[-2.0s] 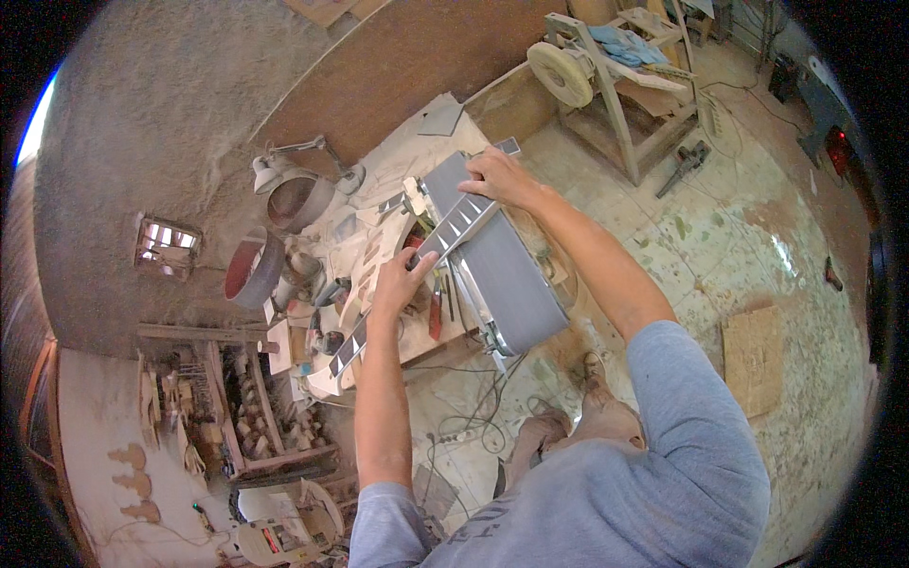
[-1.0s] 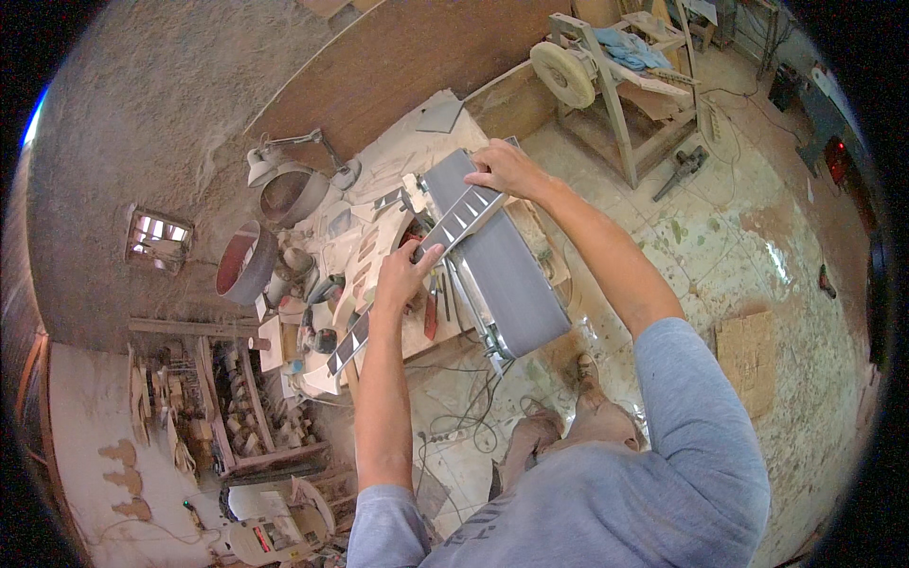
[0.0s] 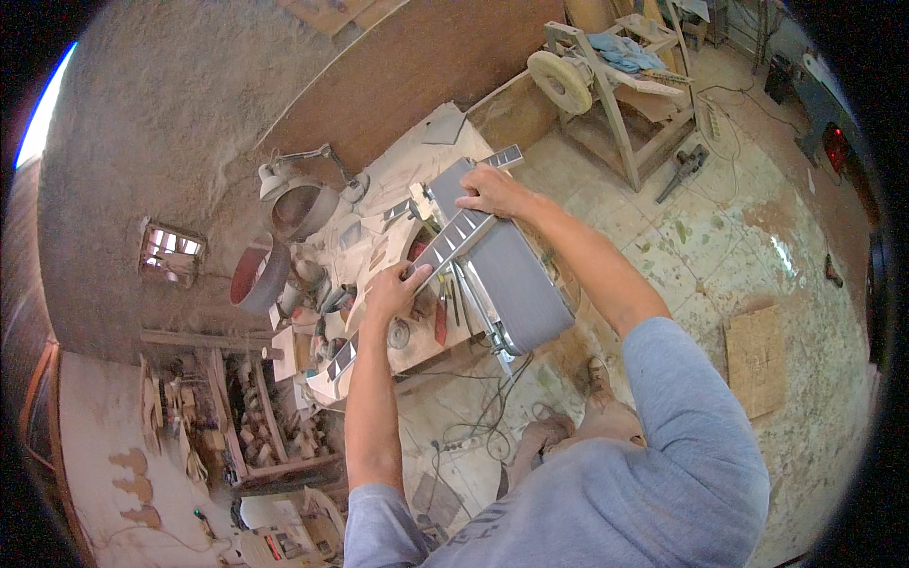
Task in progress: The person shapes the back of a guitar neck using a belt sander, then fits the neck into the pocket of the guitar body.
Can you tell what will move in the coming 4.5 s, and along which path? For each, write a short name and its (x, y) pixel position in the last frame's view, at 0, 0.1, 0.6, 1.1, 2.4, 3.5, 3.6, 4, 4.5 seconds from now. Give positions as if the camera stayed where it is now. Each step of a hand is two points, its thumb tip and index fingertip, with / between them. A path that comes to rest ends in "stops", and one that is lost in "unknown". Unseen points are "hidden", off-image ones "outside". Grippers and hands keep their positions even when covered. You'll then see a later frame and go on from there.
left hand: (427, 268)/(411, 277) (430, 266)/(415, 274) (429, 265)/(414, 275) (426, 266)/(410, 276) (439, 254)/(422, 255) (444, 252)/(427, 255) (445, 252)/(427, 253) (445, 255)/(427, 256) (437, 270)/(419, 266)
right hand: (459, 206)/(475, 198) (461, 204)/(477, 196) (460, 203)/(476, 195) (459, 202)/(476, 194) (468, 191)/(483, 181) (474, 189)/(490, 180) (475, 189)/(492, 180) (474, 191)/(490, 181) (466, 201)/(482, 193)

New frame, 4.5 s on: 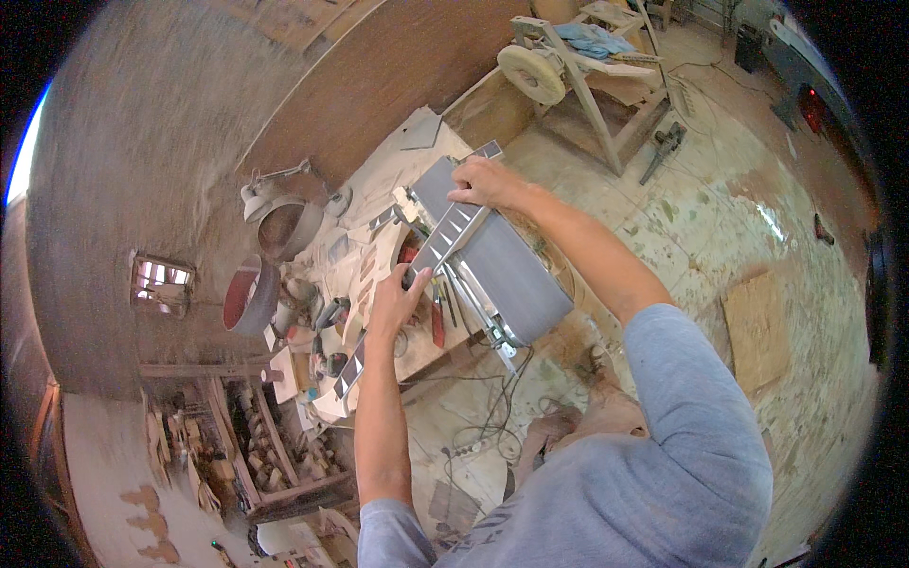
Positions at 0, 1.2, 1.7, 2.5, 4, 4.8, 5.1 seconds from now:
guitar neck with dark fretboard, triangular inlays and pointed headstock: (418, 270) (418, 269) (418, 267) (416, 272) (441, 400) (567, 289) (606, 243)
left hand: (430, 270)/(411, 269) (441, 273)/(416, 253) (440, 268)/(419, 248) (445, 265)/(422, 251) (422, 396)/(464, 356) (359, 313)/(406, 251) (353, 228)/(388, 206)
right hand: (452, 199)/(467, 190) (456, 192)/(475, 184) (454, 190)/(476, 179) (458, 187)/(475, 176) (499, 421)/(494, 378) (611, 331)/(597, 285) (640, 261)/(609, 223)

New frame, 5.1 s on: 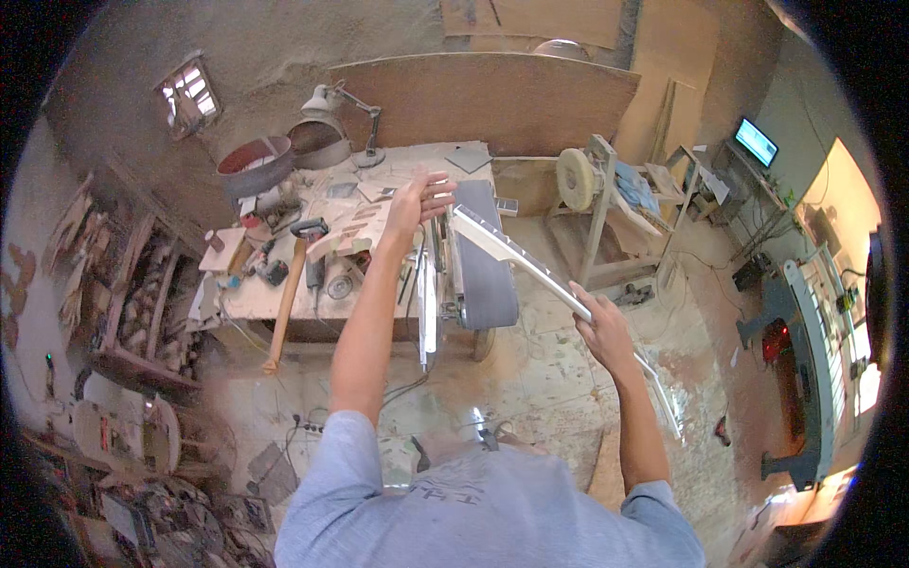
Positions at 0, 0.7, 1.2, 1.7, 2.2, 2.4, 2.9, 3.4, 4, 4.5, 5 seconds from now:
guitar neck with dark fretboard, triangular inlays and pointed headstock: (564, 295) (569, 282) (566, 271) (568, 269) (564, 266) (566, 267) (573, 273) (574, 271) (566, 261) (570, 275) (566, 295)
left hand: (423, 169)/(446, 177) (519, 219)/(518, 198) (519, 206)/(519, 188) (517, 205)/(515, 186) unknown
right hand: (578, 321)/(574, 283) (590, 307)/(573, 265) (594, 297)/(585, 258) (590, 293)/(586, 258) (579, 293)/(583, 257) (584, 295)/(586, 259) (600, 300)/(596, 266) (604, 299)/(600, 265) (588, 285)/(588, 253) (590, 300)/(591, 266) (585, 329)/(590, 293)

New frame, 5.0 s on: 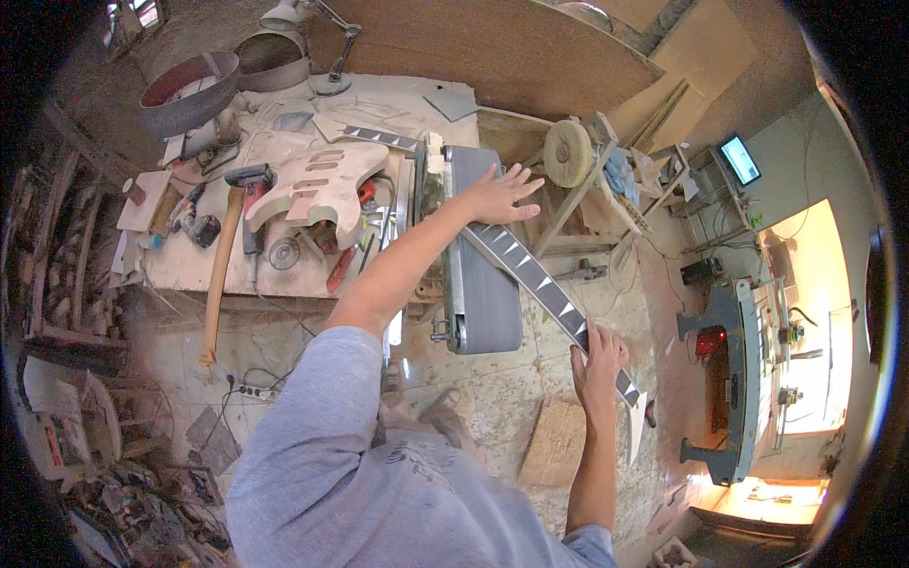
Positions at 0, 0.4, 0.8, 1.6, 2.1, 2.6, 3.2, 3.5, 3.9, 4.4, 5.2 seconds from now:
guitar neck with dark fretboard, triangular inlays and pointed headstock: (564, 311) (559, 317) (561, 317) (566, 298) (565, 268) (563, 229) (554, 203) (547, 204) (547, 205) (557, 208) (560, 243)
right hand: (577, 350)/(591, 317) (572, 361)/(589, 329) (577, 363)/(594, 330) (589, 344)/(603, 310) (587, 299)/(595, 267) (588, 244)/(587, 219) (574, 205)/(570, 192) (563, 206)/(560, 191) (566, 211)/(564, 193) (581, 211)/(576, 195) (583, 266)/(588, 238)

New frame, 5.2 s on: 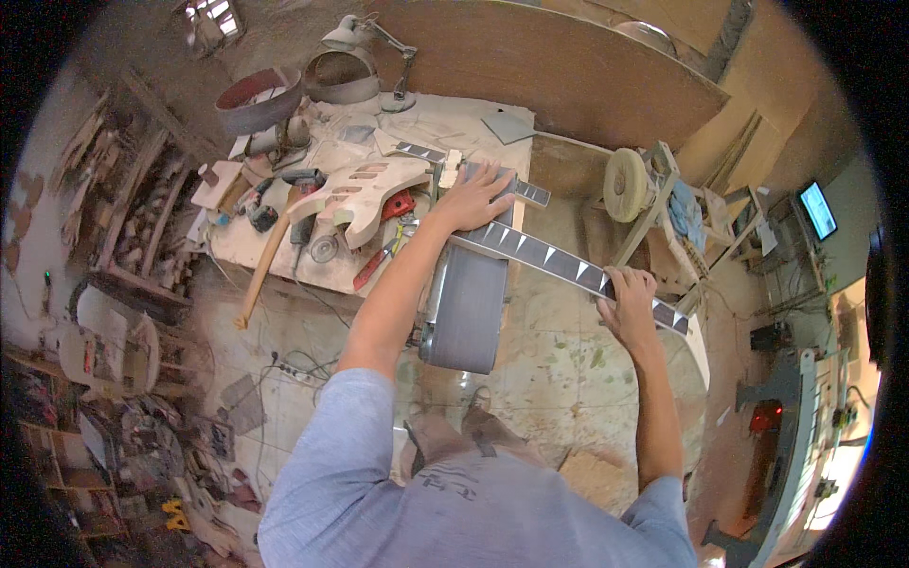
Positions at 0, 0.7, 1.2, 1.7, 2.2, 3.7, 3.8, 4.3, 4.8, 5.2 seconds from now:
right hand: (602, 302)/(609, 270) (611, 308)/(615, 273) (610, 296)/(614, 262) (616, 285)/(617, 251) (607, 279)/(608, 245) (605, 287)/(606, 253) (612, 286)/(612, 253) (608, 283)/(609, 249) (612, 295)/(610, 261) (615, 294)/(614, 259)

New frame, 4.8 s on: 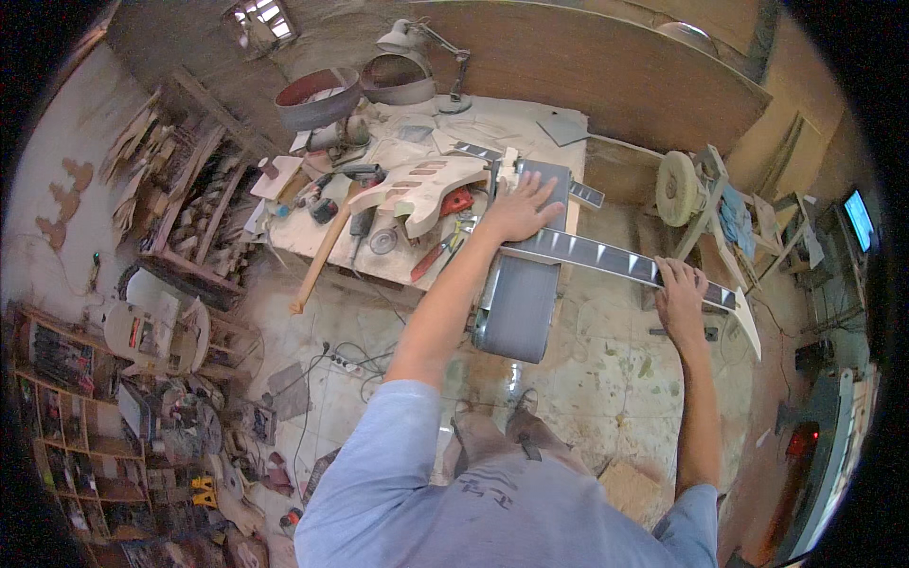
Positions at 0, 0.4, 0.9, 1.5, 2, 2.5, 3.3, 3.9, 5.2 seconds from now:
guitar neck with dark fretboard, triangular inlays and pointed headstock: (635, 267) (635, 266) (634, 269) (630, 267) (638, 269) (633, 258) (642, 250) (635, 247) (646, 280)
right hand: (661, 294)/(659, 259) (665, 293)/(663, 257) (661, 298)/(661, 261) (654, 295)/(653, 260) (661, 290)/(659, 259) (649, 278)/(650, 249) (671, 266)/(663, 240) (657, 263)/(651, 237) (647, 305)/(651, 289)

